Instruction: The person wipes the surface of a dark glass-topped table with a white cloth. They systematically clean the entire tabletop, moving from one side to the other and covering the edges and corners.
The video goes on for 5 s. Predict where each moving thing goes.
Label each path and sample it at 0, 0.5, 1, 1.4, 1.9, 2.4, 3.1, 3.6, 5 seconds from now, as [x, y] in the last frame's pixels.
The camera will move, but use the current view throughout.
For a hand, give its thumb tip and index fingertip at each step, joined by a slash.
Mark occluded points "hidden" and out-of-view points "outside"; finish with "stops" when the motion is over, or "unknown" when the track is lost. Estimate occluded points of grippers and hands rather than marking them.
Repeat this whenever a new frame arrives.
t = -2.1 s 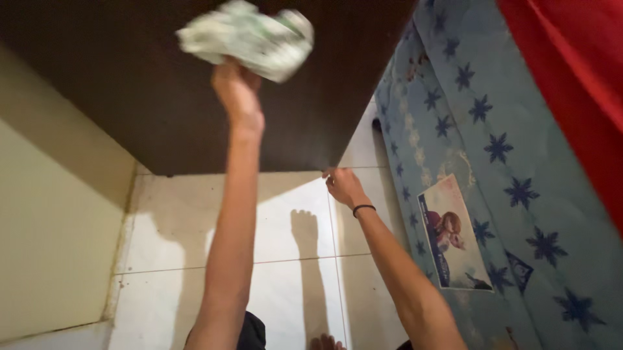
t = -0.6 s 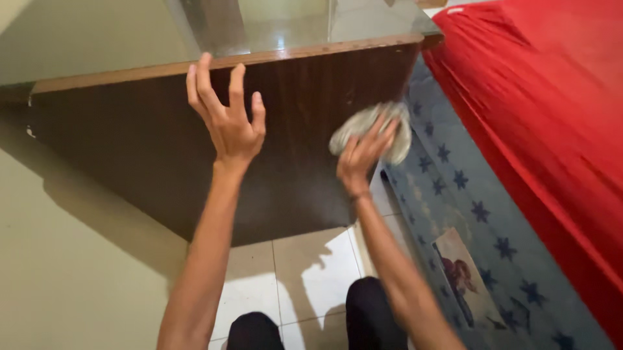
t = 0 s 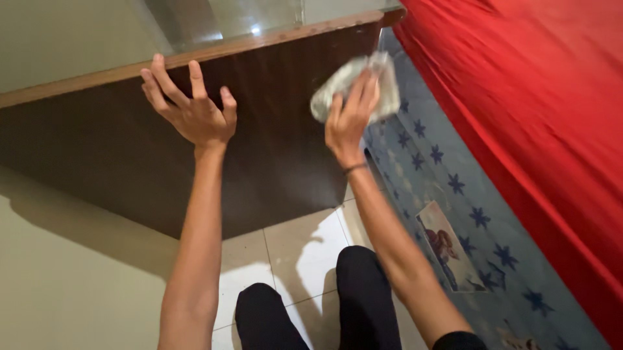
white checked cloth: [356, 89] [356, 118] [335, 152] [368, 59] [362, 55] [343, 153] [334, 113] [200, 89] outside
left hand: [220, 88]/[192, 65] [220, 89]/[197, 65] [221, 87]/[197, 63] [216, 94]/[199, 69] [216, 97]/[200, 74] [215, 100]/[199, 75] [200, 121]/[187, 93] [97, 125]/[74, 107] outside
right hand: [337, 96]/[365, 71] [328, 123]/[357, 98] [306, 168]/[306, 148] [321, 77]/[351, 41] [322, 68]/[348, 30] [311, 172]/[305, 157] [301, 130]/[312, 103] [137, 100]/[144, 88] outside

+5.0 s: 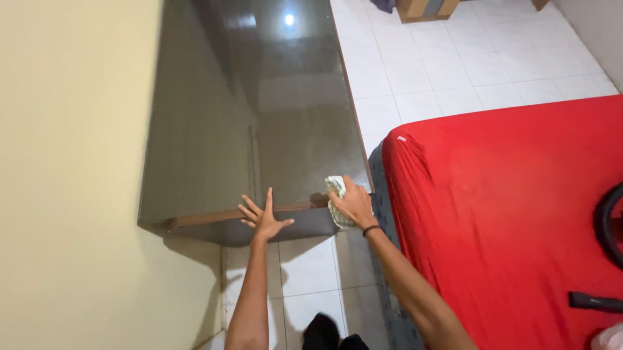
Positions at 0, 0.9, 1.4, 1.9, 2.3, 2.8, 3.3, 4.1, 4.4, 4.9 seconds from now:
white checked cloth: [341, 201] [335, 234] [332, 165] [310, 175] [335, 152] [324, 214] [328, 140] [331, 165] [335, 112] [331, 128]
left hand: [294, 222]/[269, 191] [271, 267]/[266, 236] [269, 244]/[254, 227] [278, 249]/[256, 241] [277, 247]/[254, 241] [285, 237]/[257, 229] [264, 255]/[255, 254] [296, 209]/[278, 211] [295, 206]/[277, 210] [295, 201]/[278, 203]
right hand: [332, 193]/[343, 188] [334, 250]/[330, 234] [333, 177]/[331, 164] [305, 187]/[296, 171] [337, 162]/[325, 151] [327, 235]/[310, 228] [329, 151]/[316, 137] [331, 177]/[322, 168] [339, 125]/[329, 114] [331, 141]/[323, 130]

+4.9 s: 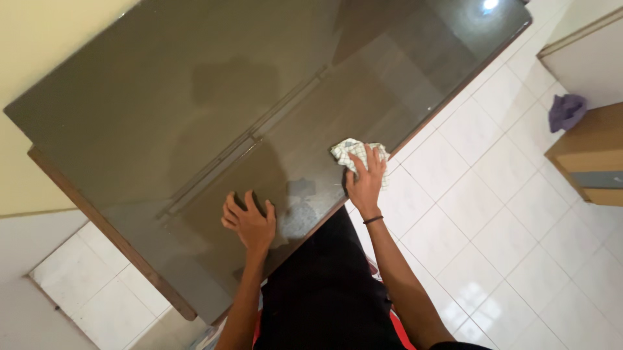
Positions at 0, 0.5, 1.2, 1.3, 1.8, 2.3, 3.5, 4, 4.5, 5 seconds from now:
white checked cloth: [360, 158] [392, 125] [404, 89] [389, 89] [280, 113] [258, 65] [185, 67] [258, 5] [249, 7] [162, 17]
left hand: [267, 203]/[248, 192] [269, 201]/[250, 190] [265, 199]/[247, 185] [264, 199]/[245, 184] [187, 130]/[167, 119] [183, 121]/[165, 101] [119, 102]/[106, 95] [124, 100]/[107, 90] [123, 105]/[106, 94] [131, 104]/[110, 86]
right hand: [351, 171]/[350, 154] [378, 130]/[380, 112] [385, 90]/[393, 70] [372, 92]/[378, 70] [273, 127]/[260, 110] [245, 75]/[238, 57] [181, 86]/[162, 67] [241, 11]/outside [232, 16]/outside [150, 33]/[142, 8]

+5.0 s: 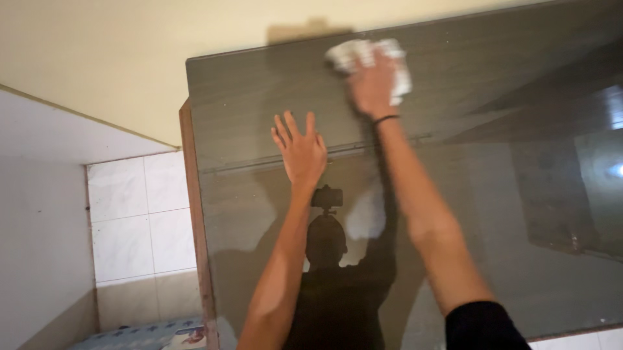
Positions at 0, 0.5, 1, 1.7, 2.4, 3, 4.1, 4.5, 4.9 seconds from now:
white checked cloth: [371, 66] [520, 127] [372, 131] [578, 215] [504, 215] [428, 278] [577, 274] [426, 287] [566, 269]
left hand: [315, 134]/[308, 112] [306, 131]/[299, 114] [308, 135]/[301, 119] [315, 147]/[301, 126] [357, 200]/[357, 182] [365, 202]/[365, 185] stops
right hand: [353, 75]/[357, 53] [503, 123]/[516, 107] [359, 141]/[356, 126] [550, 202]/[577, 191] [482, 218]/[492, 197] [410, 292]/[406, 270] [552, 273]/[567, 257] [405, 304]/[403, 278] [543, 273]/[560, 254]

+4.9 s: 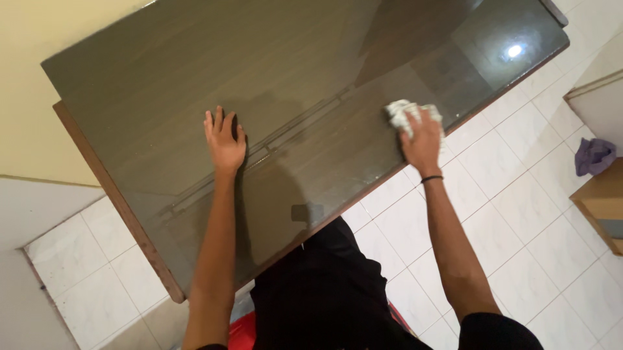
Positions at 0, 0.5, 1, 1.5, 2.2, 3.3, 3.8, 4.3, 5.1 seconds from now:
white checked cloth: [415, 122] [301, 171] [424, 108] [411, 95] [435, 65] [311, 35] [427, 43] [166, 56] [191, 42]
left hand: [239, 126]/[232, 113] [239, 127]/[234, 113] [235, 140]/[229, 126] [288, 117]/[280, 101] [338, 105]/[322, 83] [303, 87]/[304, 82] [149, 121]/[138, 113] [149, 121]/[130, 107] [62, 170]/[30, 162]
right hand: [403, 132]/[407, 111] [293, 194]/[279, 172] [407, 110]/[415, 92] [391, 98]/[402, 79] [415, 66]/[427, 47] [295, 52]/[288, 28] [399, 42]/[412, 25] [157, 73]/[139, 53] [173, 49]/[167, 24]

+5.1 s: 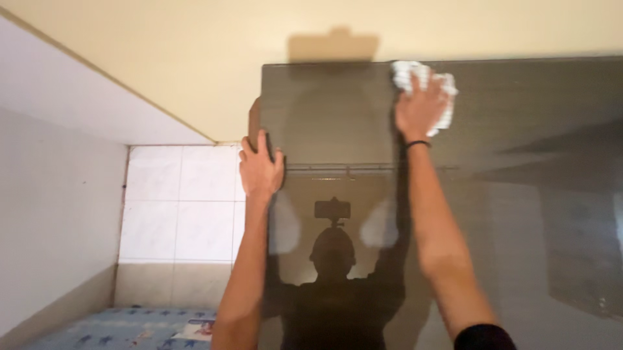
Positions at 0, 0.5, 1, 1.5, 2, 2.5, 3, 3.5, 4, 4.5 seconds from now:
white checked cloth: [424, 94] [350, 103] [368, 89] [268, 106] [392, 206] [449, 278] [522, 282] [394, 279] [582, 331] [460, 295]
left hand: [278, 150]/[260, 132] [276, 150]/[260, 129] [279, 151]/[260, 130] [281, 153]/[251, 133] [275, 173]/[269, 165] [276, 224]/[276, 215] [282, 224]/[281, 217] [284, 222]/[284, 212] [289, 218]/[289, 208] [348, 229]/[351, 219]
right hand: [405, 93]/[415, 72] [335, 113]/[330, 95] [344, 93]/[353, 68] [254, 124]/[245, 108] [372, 217]/[373, 195] [427, 282]/[434, 262] [494, 275]/[511, 260] [378, 294]/[373, 275] [556, 326]/[578, 317] [439, 309]/[439, 284]

